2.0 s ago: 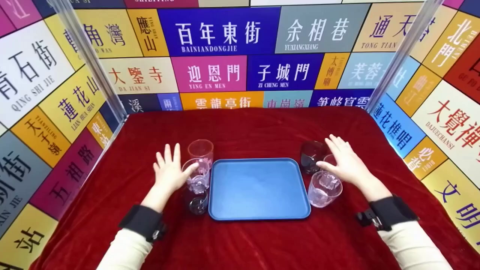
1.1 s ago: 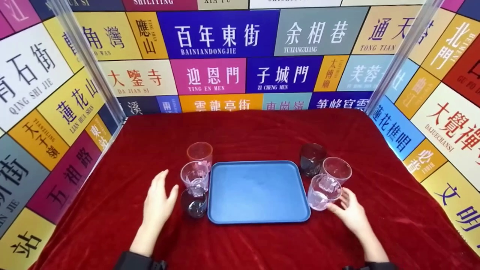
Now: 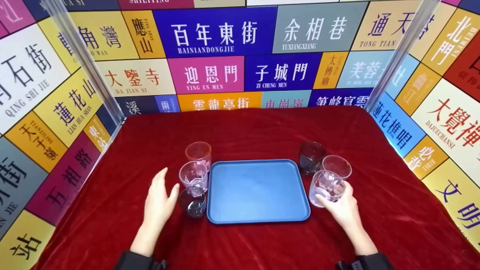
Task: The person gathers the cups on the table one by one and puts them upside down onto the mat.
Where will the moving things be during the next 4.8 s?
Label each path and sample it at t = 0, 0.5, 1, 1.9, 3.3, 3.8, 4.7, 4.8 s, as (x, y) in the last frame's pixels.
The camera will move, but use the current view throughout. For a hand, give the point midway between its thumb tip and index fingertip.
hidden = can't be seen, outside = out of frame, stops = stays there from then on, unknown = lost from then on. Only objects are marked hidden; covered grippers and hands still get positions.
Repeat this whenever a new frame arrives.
clear plastic cup: (326, 189) (299, 168) (281, 167) (269, 175) (224, 170) stops
left hand: (177, 173) (210, 164) (250, 164) (265, 171) (233, 161) stops
right hand: (334, 185) (318, 170) (293, 168) (280, 176) (327, 201) (330, 202) stops

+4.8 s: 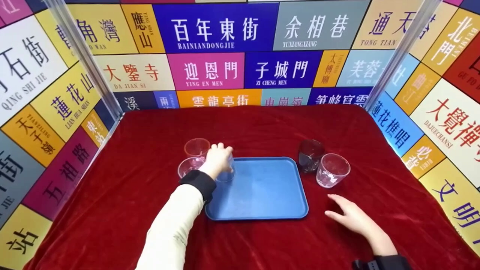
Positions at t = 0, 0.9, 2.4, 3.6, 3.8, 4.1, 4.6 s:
clear plastic cup: (332, 170) (332, 170) (328, 161) (269, 159) (268, 158) (267, 160) (250, 165)
left hand: (235, 158) (238, 149) (241, 153) (269, 154) (269, 158) (268, 159) (253, 162)
right hand: (331, 201) (350, 175) (339, 159) (282, 161) (280, 160) (279, 160) (287, 161)

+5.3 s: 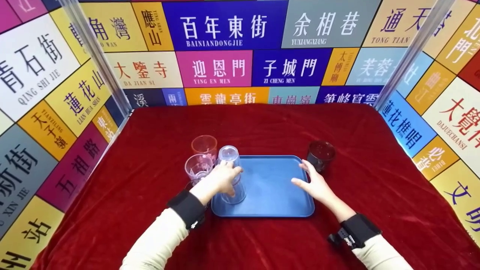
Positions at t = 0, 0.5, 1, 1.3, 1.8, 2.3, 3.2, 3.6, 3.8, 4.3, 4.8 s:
dark tinted plastic cup: (319, 156) (319, 156) (319, 156) (319, 156) (319, 156) (321, 157) (321, 157) (317, 143) (302, 143) (283, 153) (281, 153)
left hand: (243, 180) (242, 178) (239, 179) (240, 179) (242, 178) (257, 166) (260, 168) (263, 161) (270, 157) (281, 152) (282, 151)
right hand: (302, 167) (305, 167) (307, 169) (317, 161) (339, 150) (332, 150) (327, 150) (330, 140) (319, 140) (298, 150) (295, 150)

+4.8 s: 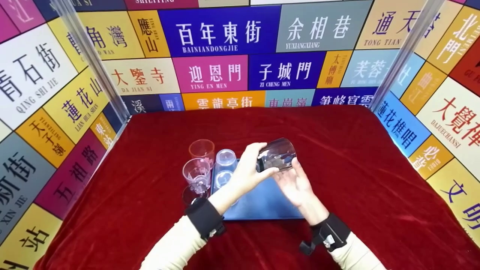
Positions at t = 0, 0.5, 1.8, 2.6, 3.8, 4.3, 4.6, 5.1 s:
dark tinted plastic cup: (276, 155) (272, 156) (253, 169) (253, 170) (252, 166) stops
left hand: (277, 153) (275, 148) (260, 160) (262, 159) (200, 134) (190, 148) (198, 150) (195, 154)
right hand: (291, 152) (302, 156) (340, 165) (341, 167) (339, 167) stops

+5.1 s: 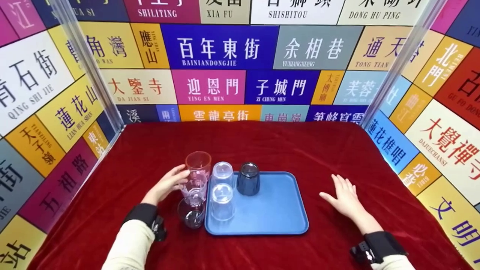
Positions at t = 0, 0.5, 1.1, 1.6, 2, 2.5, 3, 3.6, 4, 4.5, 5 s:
clear plastic cup: (193, 188) (193, 188) (193, 188) (193, 188) (191, 188) (179, 184) (161, 155) (202, 143) (237, 147) (260, 159) (266, 156)
left hand: (191, 166) (190, 176) (194, 182) (196, 182) (194, 182) (181, 177) (159, 150) (198, 137) (231, 143) (256, 152) (256, 155)
right hand: (332, 181) (335, 182) (336, 185) (337, 185) (337, 186) (336, 186) (338, 186) (322, 172) (295, 154) (270, 154) (276, 156)

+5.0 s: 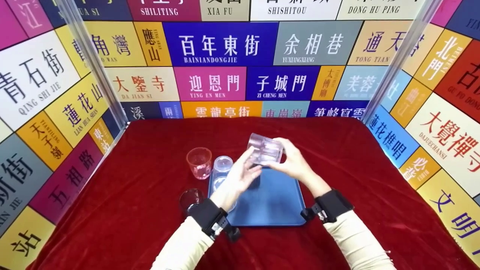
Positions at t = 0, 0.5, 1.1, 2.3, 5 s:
clear plastic cup: (265, 149) (268, 174) (253, 196) stops
left hand: (256, 148) (251, 155) (248, 163) (180, 183) unknown
right hand: (275, 149) (271, 163) (252, 187) (287, 169) (268, 162)

